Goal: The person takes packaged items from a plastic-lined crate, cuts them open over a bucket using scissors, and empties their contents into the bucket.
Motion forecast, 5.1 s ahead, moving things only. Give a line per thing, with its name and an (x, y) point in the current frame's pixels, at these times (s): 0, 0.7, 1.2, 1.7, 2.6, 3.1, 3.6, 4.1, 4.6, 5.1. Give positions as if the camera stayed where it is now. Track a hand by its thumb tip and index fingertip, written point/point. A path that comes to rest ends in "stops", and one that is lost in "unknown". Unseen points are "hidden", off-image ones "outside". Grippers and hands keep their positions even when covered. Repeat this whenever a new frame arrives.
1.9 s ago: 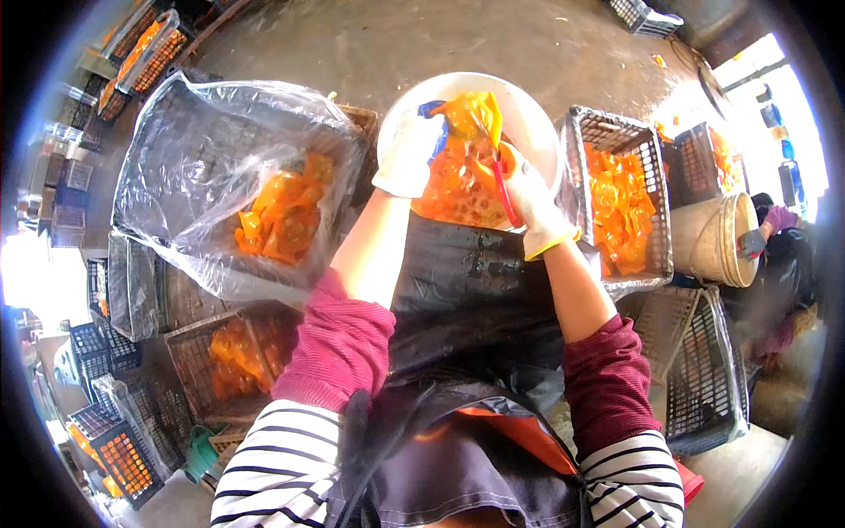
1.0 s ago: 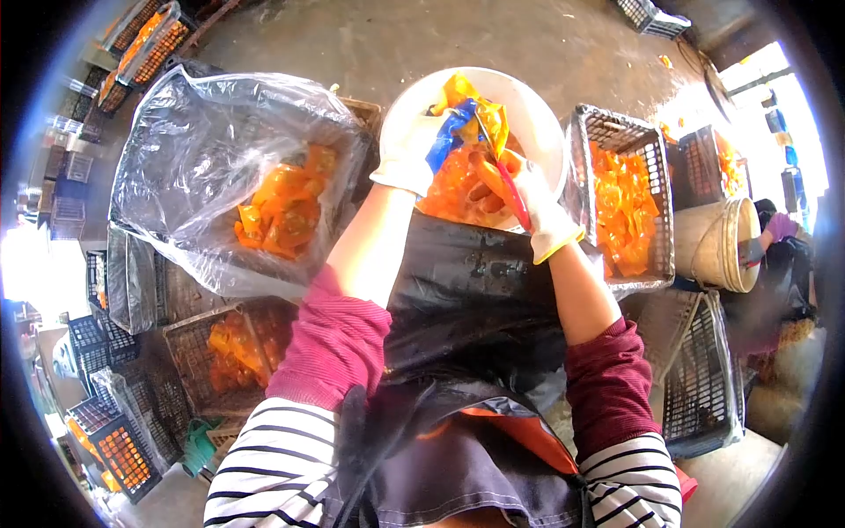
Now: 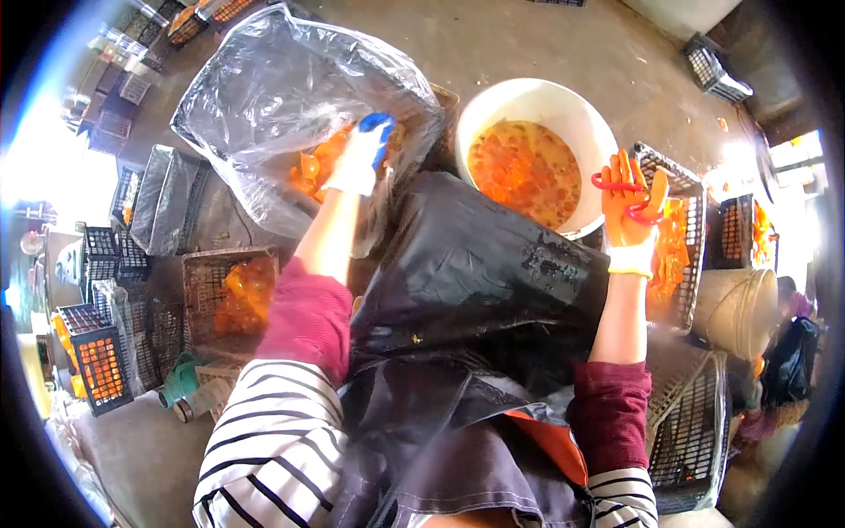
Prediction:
red-handled scissors: (634, 198) (576, 144) (596, 172) (587, 171) (557, 170) (558, 173) (564, 173) (567, 170) (626, 186) (593, 151)
orange plastic packet: hidden hidden (357, 148) (467, 90) (545, 111) (544, 118) (552, 118) (554, 122) (676, 160) hidden
left hand: (386, 122)/(389, 119) (395, 148)/(387, 142) (367, 139)/(368, 144) (481, 75)/(485, 76) (545, 118)/(536, 94) (545, 129)/(542, 106) (541, 116)/(545, 102) (541, 130)/(541, 109) (349, 124)/(358, 120) (368, 164)/(359, 147)
right hand: (661, 178)/(634, 158) (583, 121)/(561, 121) (599, 165)/(593, 150) (589, 162)/(571, 154) (551, 163)/(545, 157) (549, 172)/(547, 167) (564, 164)/(541, 161) (573, 166)/(566, 159) (656, 165)/(623, 146) (608, 123)/(589, 118)

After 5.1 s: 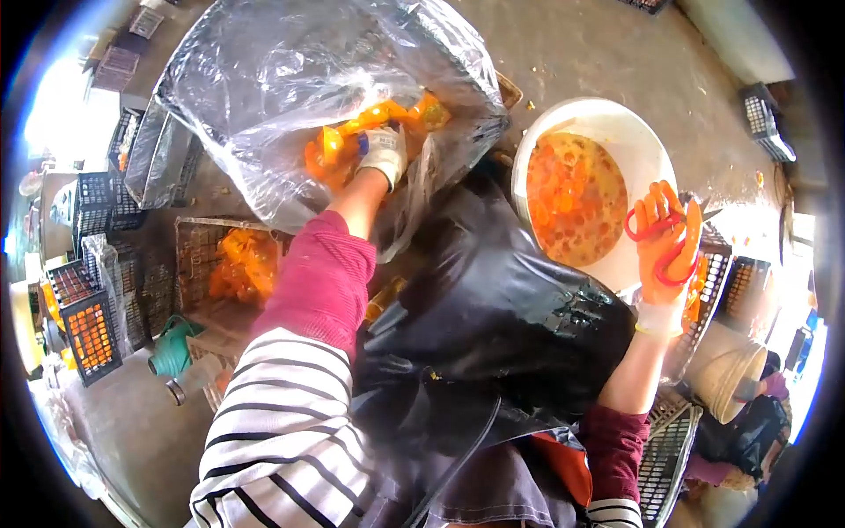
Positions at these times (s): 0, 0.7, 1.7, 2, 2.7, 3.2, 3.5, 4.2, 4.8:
red-handled scissors: (671, 232) (660, 234) (640, 225) (608, 223) (623, 227) (634, 224) (632, 222) (627, 230) (636, 231)
orange plastic packet: hidden (447, 103) (621, 159) (620, 148) (642, 150) (646, 162) (645, 165) (637, 153) (642, 182)
left hand: (401, 148)/(393, 124) (432, 94)/(432, 85) (623, 141)/(612, 138) (620, 119)/(624, 126) (630, 138)/(626, 137) (627, 171)/(627, 152) (635, 169)/(632, 154) (624, 156)/(627, 139) (619, 178)/(620, 172)
right hand: (698, 212)/(677, 191) (677, 240)/(662, 209) (642, 219)/(630, 203) (606, 217)/(594, 201) (617, 225)/(614, 210) (636, 225)/(627, 207) (632, 221)/(626, 205) (618, 227)/(613, 219) (640, 227)/(629, 207)

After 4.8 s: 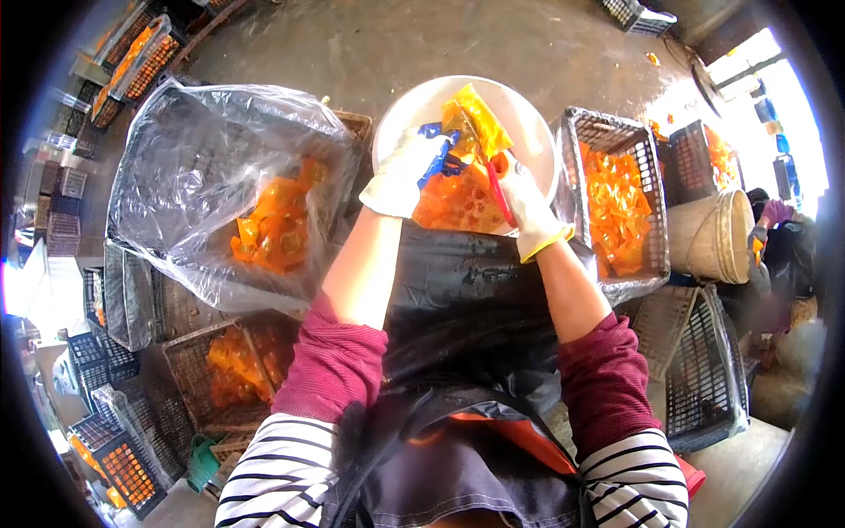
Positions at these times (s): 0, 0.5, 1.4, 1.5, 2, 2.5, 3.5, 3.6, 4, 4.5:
red-handled scissors: (488, 164) (483, 170) (488, 170) (491, 169) (499, 174) (569, 172) (534, 151) (535, 153) (514, 174) (474, 179)
orange plastic packet: (474, 123) (472, 120) (461, 125) (464, 124) (473, 124) (612, 151) hidden hidden hidden hidden
orange plastic packet: hidden hidden hidden hidden hidden hidden (289, 207) (274, 201) (340, 119) (430, 113)
left hand: (448, 133)/(452, 128) (450, 117)/(443, 106) (441, 127)/(442, 111) (444, 128)/(444, 109) (453, 151)/(441, 124) (255, 201)/(258, 189) (294, 220)/(296, 215) (279, 197)/(285, 186) (332, 105)/(340, 92) (402, 88)/(427, 84)
right hand: (484, 157)/(474, 149) (480, 164)/(469, 165) (488, 164)/(478, 154) (495, 158)/(483, 148) (509, 166)/(498, 155) (612, 156)/(574, 140) (545, 117)/(510, 117) (543, 121)/(511, 121) (518, 154)/(495, 149) (458, 174)/(454, 167)

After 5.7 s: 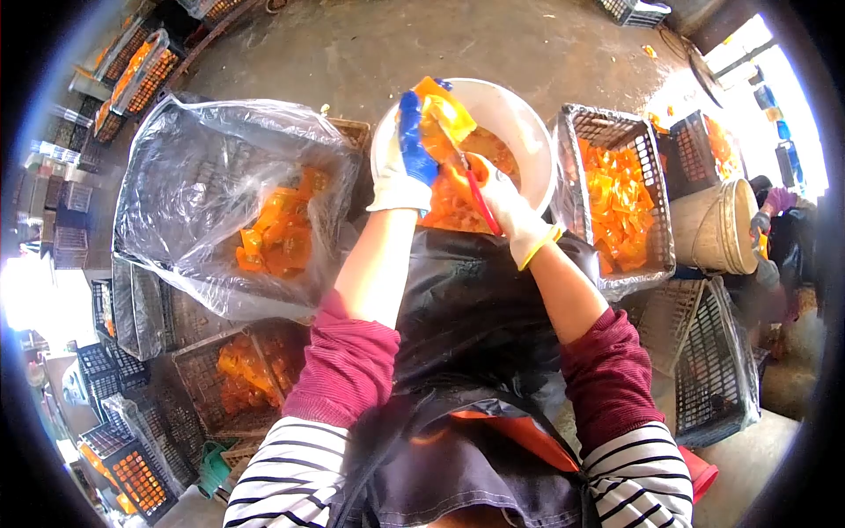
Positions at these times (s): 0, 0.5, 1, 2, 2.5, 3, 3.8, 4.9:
red-handled scissors: (470, 176) (475, 170) (479, 167) (481, 163) (501, 156) (566, 152) (441, 254) (341, 277)
orange plastic packet: (445, 115) (447, 117) (452, 119) (458, 110) (460, 109) (617, 104) hidden hidden
left hand: (411, 98)/(436, 93) (434, 104)/(442, 103) (438, 109)/(443, 106) (443, 110)/(444, 98) (462, 125)/(454, 104) (416, 104)/(443, 73) (363, 87)/(420, 69) (284, 111)/(365, 53)
right hand: (458, 166)/(454, 166) (466, 168)/(463, 161) (471, 155)/(459, 150) (491, 154)/(478, 145) (503, 151)/(494, 136) (590, 124)/(560, 115) (448, 246)/(448, 183) (360, 292)/(338, 242)

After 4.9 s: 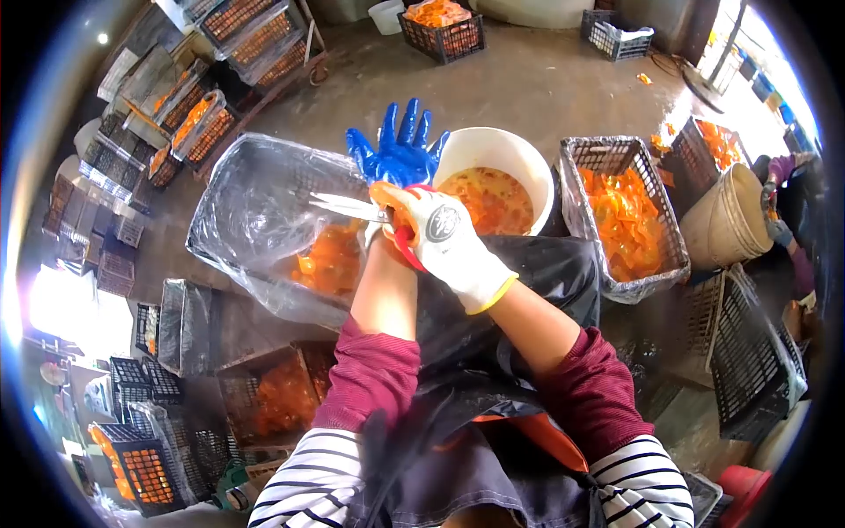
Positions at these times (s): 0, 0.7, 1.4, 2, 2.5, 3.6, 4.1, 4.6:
red-handled scissors: (380, 216) (338, 282) (508, 177) (532, 178) (509, 192) (505, 189) (480, 209) (491, 199)
left hand: (349, 132)/(394, 103) (352, 152)/(390, 142) (320, 149)/(337, 185) (395, 133)/(406, 112) (454, 154)/(460, 142) (369, 139)/(418, 118) (389, 138)/(441, 119) (419, 131)/(471, 121)
right hand: (392, 230)/(380, 192) (335, 279)/(346, 275) (497, 171)/(481, 168) (522, 172)/(514, 166) (508, 190)/(502, 165) (503, 189)/(498, 167) (480, 211)/(481, 199) (496, 194)/(490, 182)

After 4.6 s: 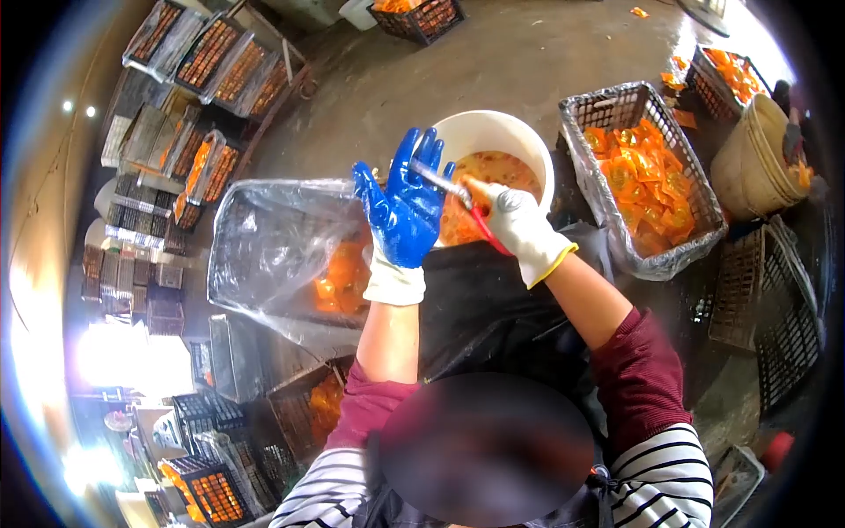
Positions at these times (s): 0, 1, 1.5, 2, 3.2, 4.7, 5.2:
red-handled scissors: (469, 205) (538, 169) (521, 190) (491, 181) (490, 190) (465, 180) (453, 208)
left hand: (354, 165)/(416, 131) (465, 78)/(517, 72) (422, 93)/(473, 76) (395, 113)/(454, 88) (375, 149)/(431, 127) (406, 184)/(378, 153) (435, 198)/(409, 151)
right hand: (472, 199)/(466, 185) (528, 166)/(523, 153) (515, 178)/(510, 164) (499, 179)/(492, 172) (473, 194)/(475, 189) (450, 184)/(448, 165) (448, 211)/(447, 192)

